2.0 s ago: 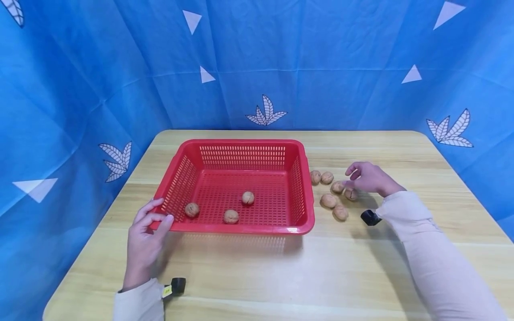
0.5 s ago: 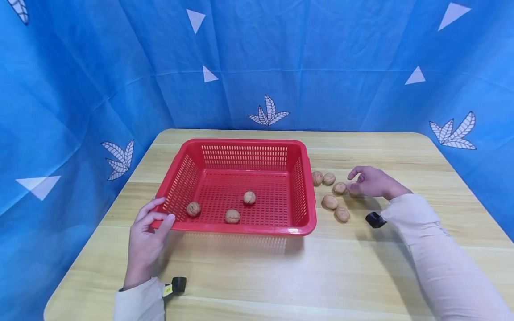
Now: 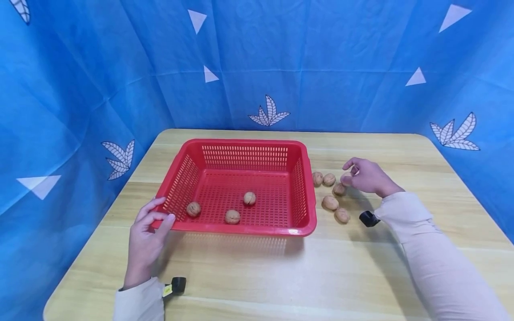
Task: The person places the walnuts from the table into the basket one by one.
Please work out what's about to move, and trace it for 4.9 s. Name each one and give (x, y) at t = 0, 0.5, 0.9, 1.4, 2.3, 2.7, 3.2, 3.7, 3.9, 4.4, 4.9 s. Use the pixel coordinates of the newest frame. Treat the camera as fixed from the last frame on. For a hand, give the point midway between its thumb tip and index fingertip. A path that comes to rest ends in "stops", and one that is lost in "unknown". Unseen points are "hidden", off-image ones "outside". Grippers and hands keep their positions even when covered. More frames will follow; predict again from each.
walnut: (346, 179) (335, 166) (331, 161) (323, 156) (309, 155) (303, 154) (292, 157) (285, 160) (280, 162) (277, 167) (265, 198)
right hand: (340, 174) (329, 163) (324, 158) (316, 153) (301, 151) (294, 151) (282, 155) (274, 160) (271, 160) (268, 163) (267, 163)

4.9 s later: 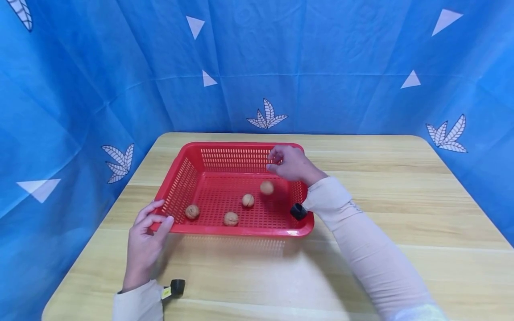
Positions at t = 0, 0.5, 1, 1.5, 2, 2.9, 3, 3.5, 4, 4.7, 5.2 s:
walnut: (326, 181) (326, 181) (326, 181) (326, 181) (326, 181) (325, 181) (325, 181) (326, 180) (327, 176) (322, 167) (316, 163)
right hand: (265, 165) (272, 162) (290, 158) (309, 160) (319, 167) (321, 179) (321, 180) (322, 178) (323, 174) (318, 164) (311, 161)

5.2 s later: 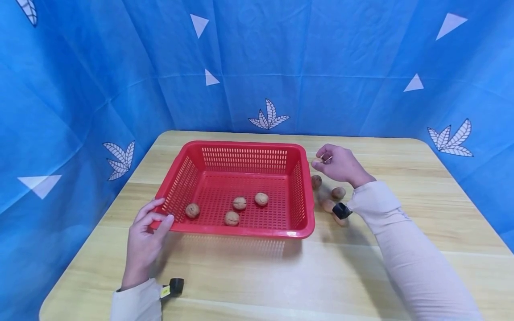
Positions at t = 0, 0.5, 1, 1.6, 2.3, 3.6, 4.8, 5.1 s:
walnut: (317, 163) (312, 160) (306, 158) (294, 158) (283, 161) (247, 194) stops
right hand: (313, 161) (307, 156) (301, 156) (288, 155) (277, 160) (276, 161) (309, 160) (313, 165)

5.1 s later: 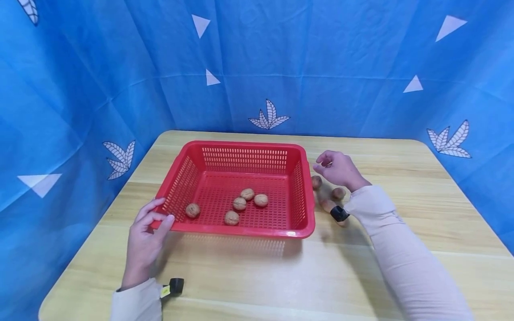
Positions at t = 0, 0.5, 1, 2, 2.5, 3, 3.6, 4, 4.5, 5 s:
walnut: (316, 182) (316, 182) (316, 181) (316, 175) (317, 166) (318, 163) (315, 157) (311, 157) (300, 157) (293, 158)
right hand: (313, 165) (313, 176) (312, 179) (312, 174) (313, 166) (314, 160) (310, 155) (304, 155) (293, 155) (283, 157)

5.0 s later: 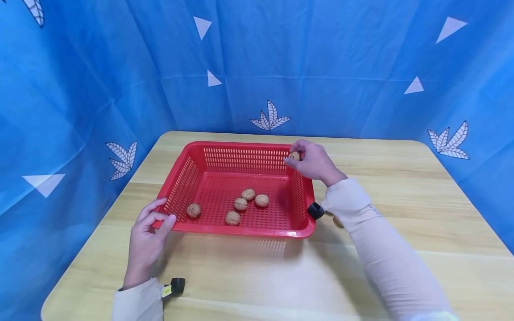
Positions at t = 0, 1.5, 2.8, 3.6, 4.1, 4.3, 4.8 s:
walnut: (294, 158) (269, 179) stops
walnut: (338, 194) (338, 194) (338, 194) (338, 194) (337, 192) (337, 189) (332, 171)
right hand: (284, 158) (270, 163) (318, 169) (333, 191) (333, 190) (332, 186) (326, 171)

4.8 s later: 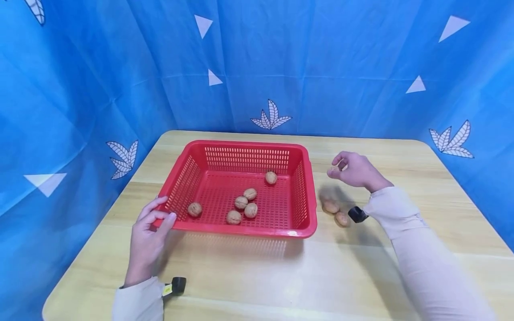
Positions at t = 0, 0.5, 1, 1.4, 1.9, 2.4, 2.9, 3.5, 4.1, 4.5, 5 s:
walnut: (333, 171) (317, 161) (296, 161) (285, 164) (279, 171) (256, 200) stops
walnut: (331, 206) (331, 206) (331, 206) (331, 206) (331, 206) (331, 206) (331, 206) (331, 206) (331, 206) (329, 205) (328, 195)
right hand: (328, 171) (312, 159) (290, 160) (278, 164) (277, 166) (288, 162) (309, 167) (320, 185) (323, 199) (320, 204) (321, 195)

